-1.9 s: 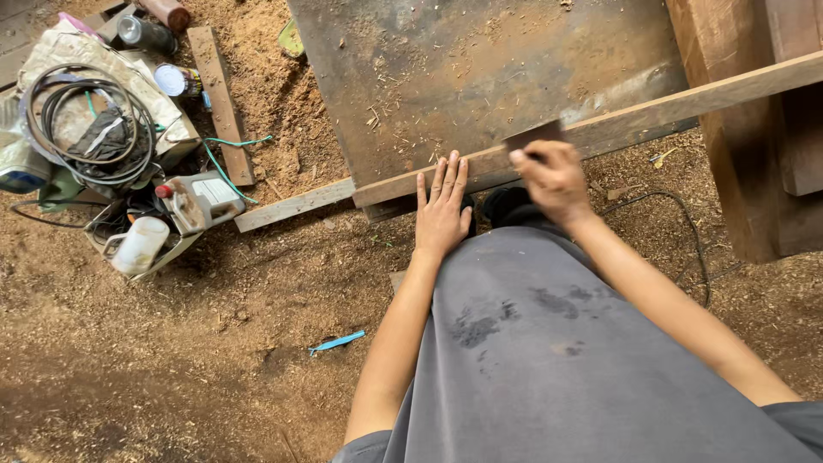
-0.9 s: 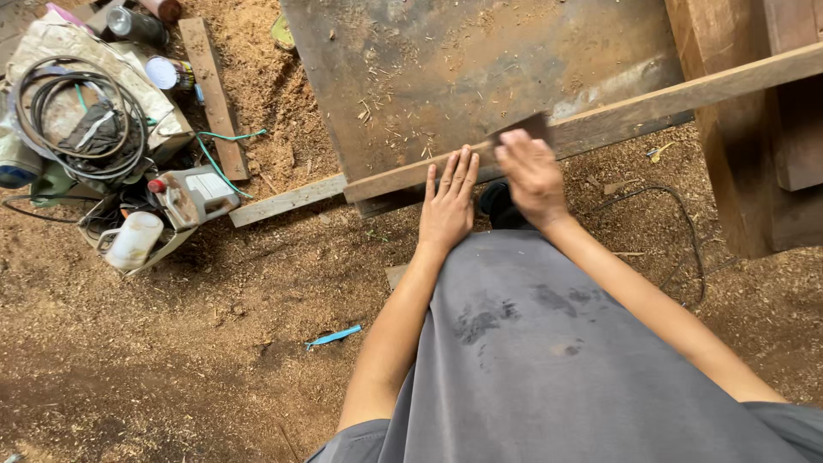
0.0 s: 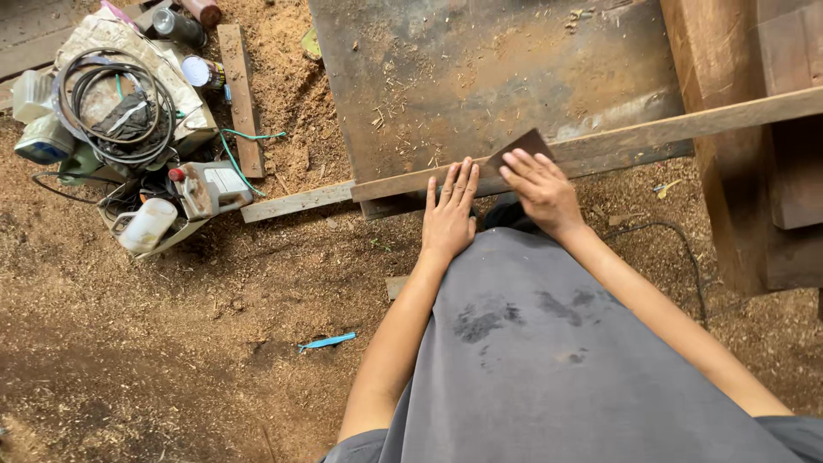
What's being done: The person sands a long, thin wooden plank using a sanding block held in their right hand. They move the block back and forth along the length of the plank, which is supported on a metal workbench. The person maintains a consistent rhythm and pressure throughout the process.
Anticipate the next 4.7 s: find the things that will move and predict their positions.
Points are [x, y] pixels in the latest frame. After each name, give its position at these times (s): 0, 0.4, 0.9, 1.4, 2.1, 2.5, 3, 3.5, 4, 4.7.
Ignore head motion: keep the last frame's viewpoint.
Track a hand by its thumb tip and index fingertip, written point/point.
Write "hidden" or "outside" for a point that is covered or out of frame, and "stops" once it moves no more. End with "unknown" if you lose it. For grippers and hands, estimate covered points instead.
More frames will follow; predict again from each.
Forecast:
long thin wooden plank: [607, 143] [618, 131] [621, 127] [628, 140] [625, 141] [611, 147] [603, 147] [605, 145] [628, 140] [630, 147]
dark brown sanding block: [519, 154] [572, 130] [588, 124] [538, 145] [573, 138] [536, 148] [479, 164] [526, 153] [596, 141] [586, 146]
left hand: [469, 217]/[474, 166] [486, 213]/[463, 161] [476, 219]/[469, 164] [479, 221]/[486, 168] [482, 219]/[480, 166] [464, 219]/[448, 169] [450, 215]/[433, 169] [479, 209]/[471, 159] [500, 202]/[502, 147] [515, 195]/[533, 143]
right hand: [520, 184]/[507, 167] [553, 161]/[545, 145] [566, 157]/[561, 142] [529, 175]/[519, 160] [545, 167]/[537, 150] [517, 177]/[507, 163] [482, 193]/[465, 180] [514, 184]/[505, 169] [570, 168]/[562, 155] [571, 178]/[563, 166]

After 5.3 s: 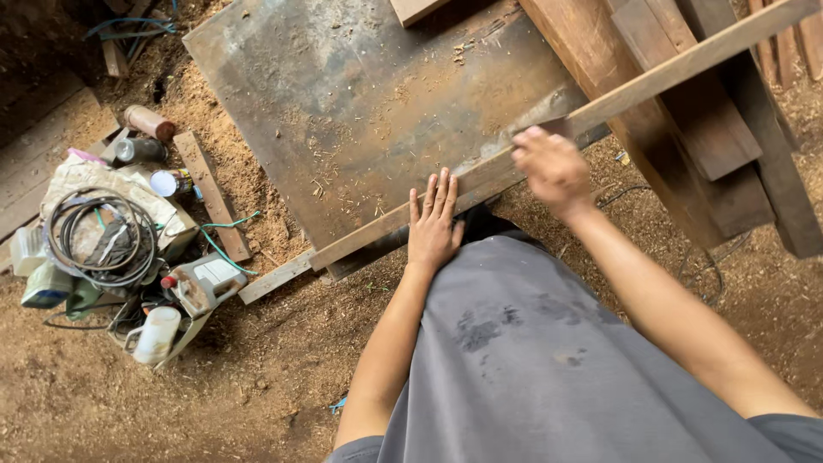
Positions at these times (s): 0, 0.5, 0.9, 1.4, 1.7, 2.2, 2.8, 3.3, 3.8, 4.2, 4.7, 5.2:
long thin wooden plank: [550, 132] [539, 140] [534, 147] [531, 145] [542, 144] [544, 135] stops
dark brown sanding block: [543, 135] [553, 140] [565, 126] [533, 136] [569, 127] [508, 150] [506, 150] [488, 157] [477, 155] [471, 161] [476, 168] [487, 165]
left hand: [460, 223]/[451, 176] [458, 228]/[452, 179] [463, 218]/[450, 167] [497, 200]/[475, 152] [507, 203]/[488, 156] [493, 207]/[479, 166] [471, 211]/[453, 173] [469, 216]/[453, 174] [469, 217]/[451, 172] [469, 218]/[453, 174] [465, 216]/[445, 174] [465, 216]/[440, 175]
right hand: [517, 157]/[512, 150] [523, 163]/[520, 157] [530, 149]/[529, 143] [534, 165]/[522, 157] [575, 157]/[568, 141] [518, 171]/[507, 158] [510, 167]/[488, 137] [487, 166]/[477, 150] [484, 166]/[463, 144] [484, 180]/[456, 146] [473, 201]/[448, 158] [478, 192]/[454, 158]

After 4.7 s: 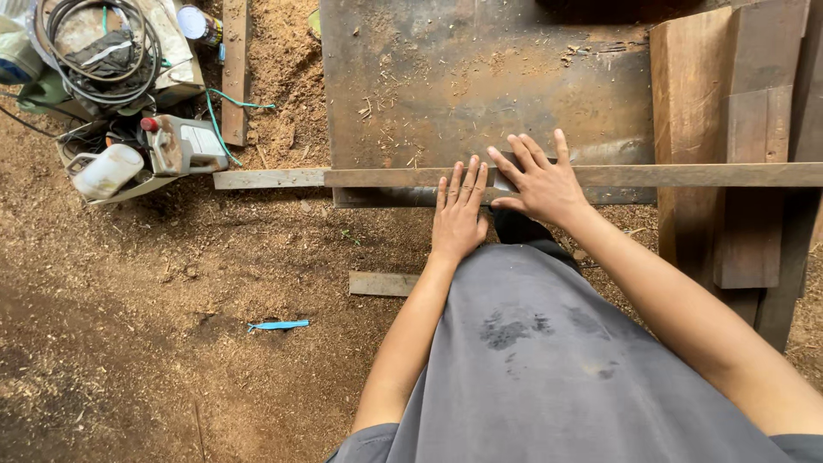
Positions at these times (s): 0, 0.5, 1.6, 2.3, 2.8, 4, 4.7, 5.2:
long thin wooden plank: [592, 176] [589, 175] [587, 169] [569, 168] [576, 177] [578, 180] stops
dark brown sanding block: [514, 174] [525, 177] [536, 171] [498, 164] [479, 183] [445, 180] stops
left hand: [478, 214]/[483, 163] [477, 214]/[478, 162] [472, 216]/[455, 168] [423, 218]/[423, 172] [418, 222]/[419, 172] [421, 223]/[413, 171] stops
right hand: [494, 203]/[493, 150] [503, 197]/[498, 153] [518, 192]/[527, 137] [473, 186]/[485, 135] [455, 196]/[464, 147] [428, 199]/[435, 154] [422, 206]/[427, 159] [426, 200]/[432, 155]

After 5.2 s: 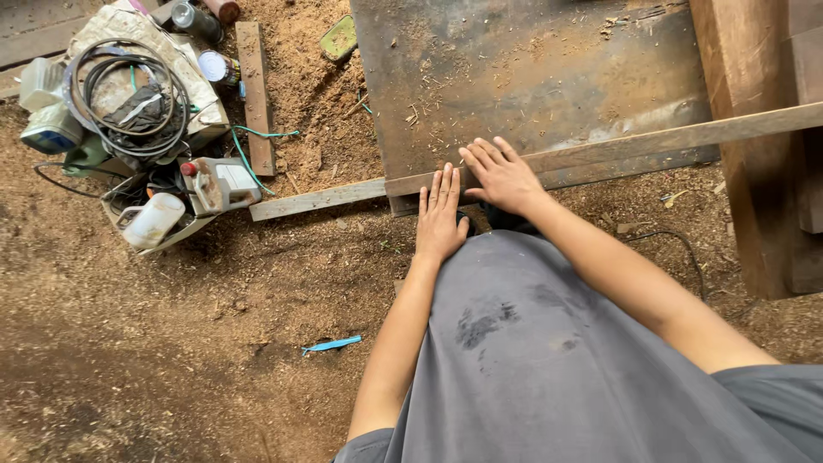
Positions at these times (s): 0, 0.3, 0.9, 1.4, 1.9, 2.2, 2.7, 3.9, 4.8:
long thin wooden plank: [637, 145] [641, 138] [678, 130] [705, 127] [702, 129] [699, 121] [668, 139] [689, 113] [687, 111]
dark brown sanding block: [486, 171] [527, 161] [646, 136] [664, 136] [641, 138] [578, 143] [567, 150] [589, 130] [659, 106]
left hand: [466, 219]/[455, 167] [470, 215]/[457, 165] [544, 193]/[537, 137] [573, 176]/[576, 119] [577, 172]/[573, 124] [554, 175]/[555, 125] [530, 178]/[539, 141] [544, 166]/[526, 131] [571, 169]/[578, 117]
right hand: [470, 192]/[469, 146] [504, 184]/[507, 137] [619, 166]/[629, 108] [632, 170]/[641, 105] [615, 167]/[622, 107] [557, 171]/[559, 116] [545, 172]/[554, 124] [579, 131]/[579, 119] [639, 129]/[630, 111]

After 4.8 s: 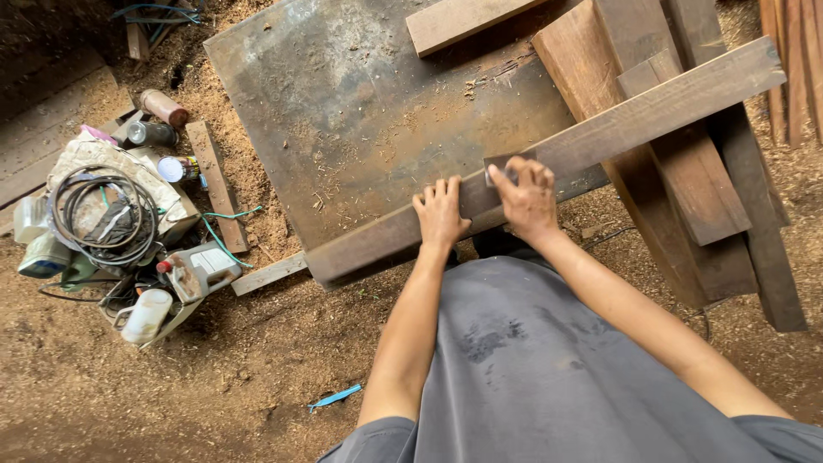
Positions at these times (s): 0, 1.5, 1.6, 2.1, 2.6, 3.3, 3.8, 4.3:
long thin wooden plank: [547, 161] [560, 168] [542, 177] [542, 178] [565, 159] [589, 171] [560, 187] [547, 187]
dark brown sanding block: [509, 168] [471, 200] [506, 194] [501, 187] [518, 163] [534, 178] [499, 200] [525, 190]
left hand: [466, 223]/[457, 181] [453, 231]/[449, 187] [456, 235]/[450, 191] [441, 247]/[437, 203] [484, 225]/[470, 177] [482, 223]/[477, 197] [471, 232]/[468, 204] [468, 233]/[459, 216]
right hand: [498, 189]/[488, 176] [471, 224]/[466, 217] [501, 203]/[497, 203] [492, 210]/[489, 206] [504, 187]/[500, 167] [518, 198]/[510, 176] [487, 222]/[477, 201] [507, 211]/[498, 190]

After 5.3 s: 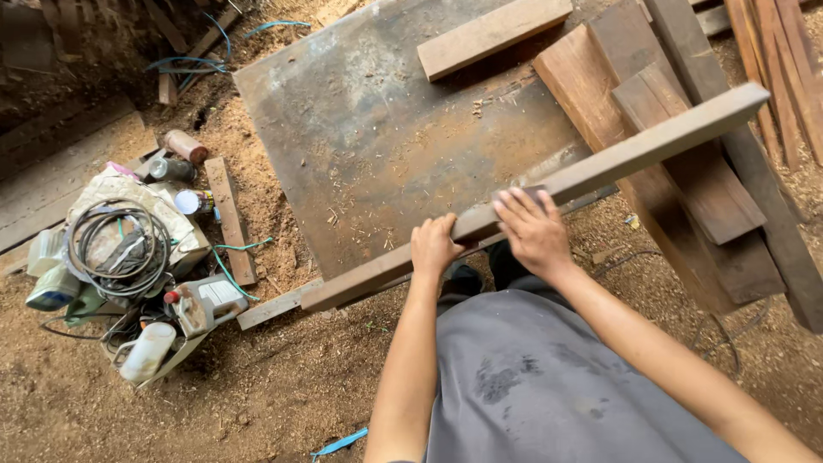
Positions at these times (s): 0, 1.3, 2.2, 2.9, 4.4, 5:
long thin wooden plank: [534, 201] [521, 202] [537, 188] stops
dark brown sanding block: [521, 203] [515, 203] [587, 169] [589, 156] [596, 159] [560, 173]
left hand: [460, 243]/[451, 222] [486, 239]/[476, 202] [522, 206]/[516, 186] [532, 202]/[528, 180] stops
right hand: [500, 227]/[495, 205] [510, 225]/[496, 205] [584, 191]/[569, 172] [582, 190]/[566, 146] [595, 185]/[575, 150] [559, 203]/[540, 160]

